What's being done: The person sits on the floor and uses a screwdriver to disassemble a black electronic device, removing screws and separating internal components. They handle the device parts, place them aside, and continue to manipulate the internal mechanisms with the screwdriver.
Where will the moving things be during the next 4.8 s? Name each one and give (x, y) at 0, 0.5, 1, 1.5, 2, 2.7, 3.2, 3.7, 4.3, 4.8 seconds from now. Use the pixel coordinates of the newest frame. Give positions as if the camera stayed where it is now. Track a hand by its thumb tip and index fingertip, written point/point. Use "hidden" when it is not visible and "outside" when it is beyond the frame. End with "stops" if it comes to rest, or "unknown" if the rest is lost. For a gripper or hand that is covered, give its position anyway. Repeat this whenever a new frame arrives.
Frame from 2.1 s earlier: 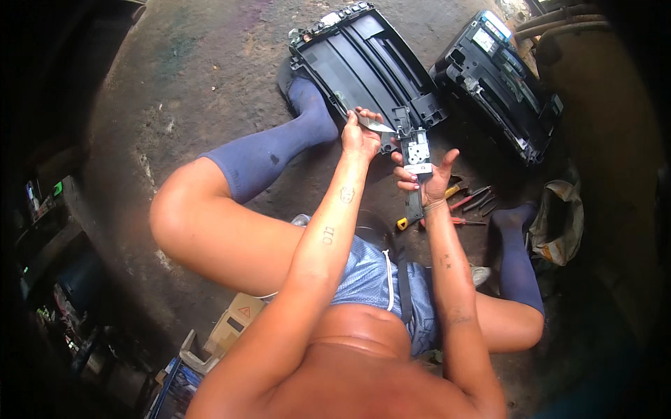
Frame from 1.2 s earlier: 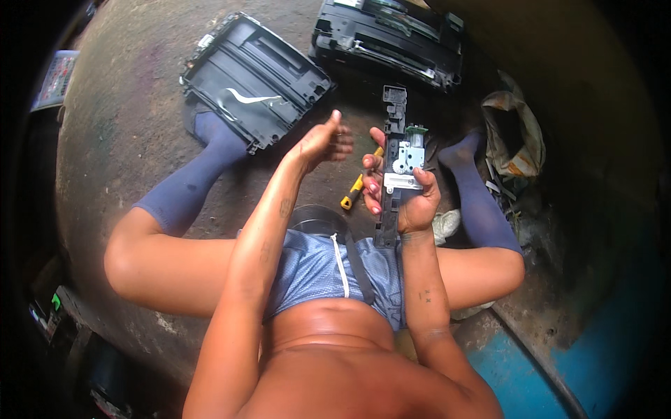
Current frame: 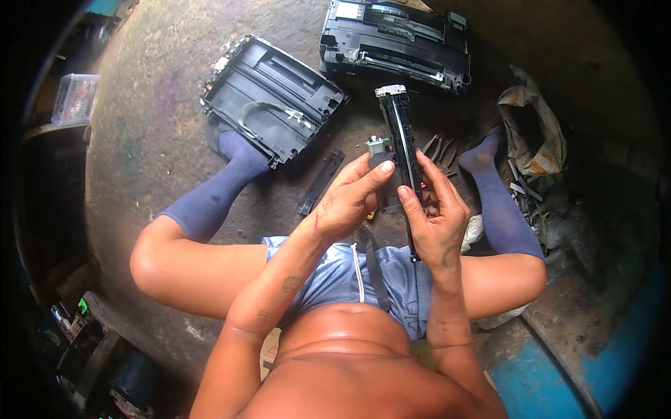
long black scanner bar assembly: (406, 168) (407, 170) (409, 168) (412, 181) (396, 193) (507, 304) (479, 292) (470, 287) (470, 284) (488, 276)
left hand: (387, 162)/(404, 159) (385, 165)/(410, 160) (401, 179)/(408, 164) (405, 174)/(412, 167) (382, 163)/(399, 166) (353, 117)/(356, 111) (310, 160)/(312, 159) (308, 176)/(306, 172) (324, 173)/(322, 169) (329, 175)/(326, 170)
right hand: (402, 189)/(421, 154) (415, 193)/(425, 160) (415, 196)/(426, 164) (419, 195)/(426, 163) (410, 207)/(412, 166) (507, 305)/(501, 304) (458, 289)/(464, 295) (469, 275)/(465, 280) (470, 273)/(465, 275) (489, 280)/(494, 270)

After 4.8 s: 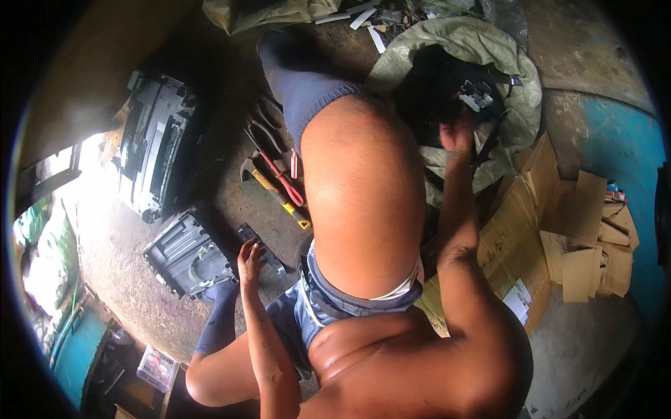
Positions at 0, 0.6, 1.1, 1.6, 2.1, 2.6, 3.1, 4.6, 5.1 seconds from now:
long black scanner bar assembly: (461, 110) (452, 115) (480, 102) (368, 165) (201, 329) (198, 321) (199, 322) hidden hidden
left hand: (257, 243)/(256, 238) (254, 246)/(253, 240) (257, 228)/(256, 221) (222, 242)/(221, 225) (201, 331)/(193, 296) (195, 326)/(189, 292) (193, 327)/(183, 308) (212, 266)/(196, 275) (213, 265)/(213, 264)
right hand: (467, 112)/(461, 95) (444, 105)/(449, 106) (489, 104)/(460, 86) (370, 244)/(340, 154) (264, 325)/(201, 309) (257, 316)/(192, 305) (258, 308)/(189, 312) (230, 171)/(220, 170) (218, 267)/(188, 268)

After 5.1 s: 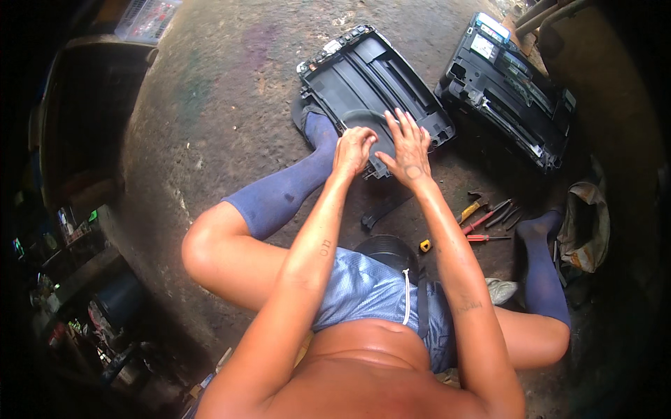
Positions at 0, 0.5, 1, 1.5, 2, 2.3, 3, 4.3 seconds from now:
black plastic scanner housing tray: (375, 100) (379, 98) (377, 109) (395, 119) (393, 120) (379, 122) (383, 128) (328, 132)
white flat ribbon cable: (362, 113) (394, 112) (361, 137) (421, 211) (473, 149) (501, 125) (624, 246) (562, 210)
black plastic button panel strip: (332, 47) (332, 47) (339, 49) (387, 47) (380, 51) (385, 45) (386, 54) (327, 56)
left hand: (373, 137)/(372, 135) (377, 148)/(358, 150) (367, 140)/(352, 142) (362, 143)/(341, 141) (369, 147)/(362, 137) (348, 135)/(327, 131) (349, 144)/(330, 139) (301, 156)/(296, 153)
right hand: (381, 153)/(387, 113) (358, 121)/(347, 108) (361, 140)/(375, 140) (367, 162)/(374, 166) (491, 165)/(489, 164) (555, 169)/(553, 168) (633, 230)/(633, 232) (562, 215)/(561, 214)

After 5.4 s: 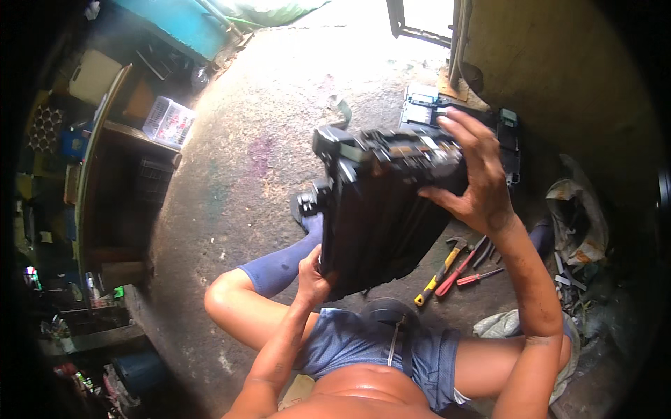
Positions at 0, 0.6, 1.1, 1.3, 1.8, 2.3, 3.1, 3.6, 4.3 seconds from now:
black plastic scanner housing tray: (386, 204) (372, 241) (384, 239) (382, 245) (387, 248) (378, 214) (330, 216) (319, 207) (322, 207)
red-handled screwdriver: (476, 278) (476, 278) (476, 278) (476, 278) (476, 278) (476, 278) (479, 268) (461, 239) (353, 259)
black plastic button panel strip: (414, 155) (391, 223) (382, 239) (379, 244) (382, 250) (370, 213) (278, 192) (285, 197) (306, 199)
left hand: (336, 268)/(336, 245) (326, 272)/(310, 228) (360, 250)/(358, 210) (360, 253)/(356, 219) (360, 258)/(358, 224) (338, 242)/(325, 206) (259, 218)/(268, 217) (269, 219)/(280, 220) (274, 221)/(296, 224)
right hand: (427, 179)/(440, 127) (419, 227)/(388, 187) (396, 230)/(375, 205) (391, 232)/(372, 208) (396, 241)/(376, 214) (401, 246)/(404, 240) (469, 265)/(465, 276) (464, 250)/(465, 241) (359, 265)/(362, 255)

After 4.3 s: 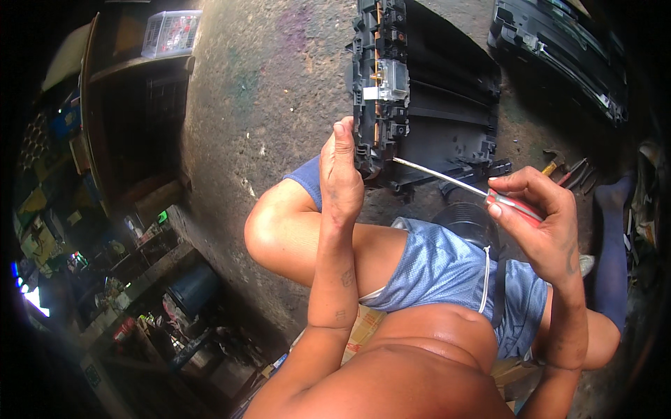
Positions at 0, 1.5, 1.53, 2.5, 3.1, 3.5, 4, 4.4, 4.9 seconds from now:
black plastic scanner housing tray: (425, 94) (451, 92) (451, 92) (462, 90) (470, 149) (467, 163) (475, 165) (514, 187) (541, 225)
red-handled screwdriver: (484, 195) (498, 110) (499, 110) (512, 104) (528, 81) (510, 131) (505, 146) (519, 171) (585, 187)
black plastic button panel strip: (394, 81) (456, 98) (458, 98) (481, 104) (463, 194) (444, 231) (439, 237) (461, 262) (543, 240)
left hand: (342, 118)/(376, 120) (418, 153)/(418, 149) (419, 153)/(418, 149) (434, 156)/(432, 154) (410, 229)/(409, 221) (394, 251)/(394, 232) (382, 245)/(380, 205) (476, 152)/(487, 127) (541, 179)/(536, 152)
right hand: (494, 206)/(496, 188) (447, 127)/(461, 102) (449, 126)/(462, 102) (480, 125)/(482, 107) (469, 107)/(502, 88) (468, 176)/(496, 151) (456, 198)/(489, 171) (493, 207)/(526, 186) (549, 218)/(578, 210)

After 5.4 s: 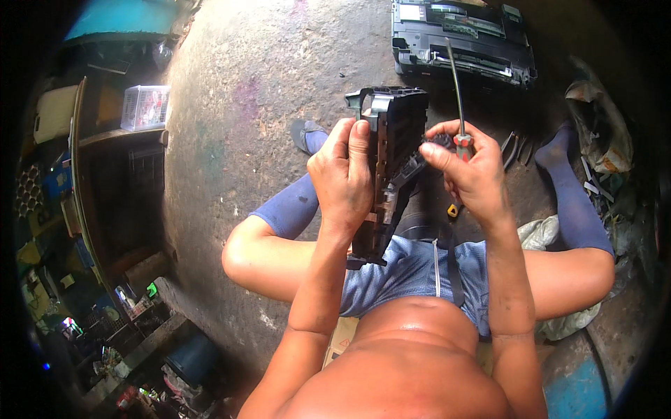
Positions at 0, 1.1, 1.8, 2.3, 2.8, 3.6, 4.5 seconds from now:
black plastic scanner housing tray: (386, 162) (388, 161) (394, 159) (365, 143) (377, 136) (359, 122) (381, 132)
red-handled screwdriver: (462, 131) (432, 150) (456, 163) (505, 137) (589, 182) (645, 302) hidden
black plastic button panel strip: (411, 170) (412, 160) (447, 150) (490, 161) (574, 174) (637, 291) hidden
left hand: (361, 122)/(363, 134) (367, 98)/(367, 113) (378, 82)/(377, 98) (314, 74)/(321, 81) (317, 59)/(330, 65) (308, 45)/(305, 51) (344, 138)/(319, 116)
right hand: (420, 149)/(429, 138) (398, 166)/(401, 156) (436, 169)/(442, 151) (506, 149)/(478, 146) (562, 174)/(576, 168) (646, 277)/(647, 290) (563, 205)/(564, 176)

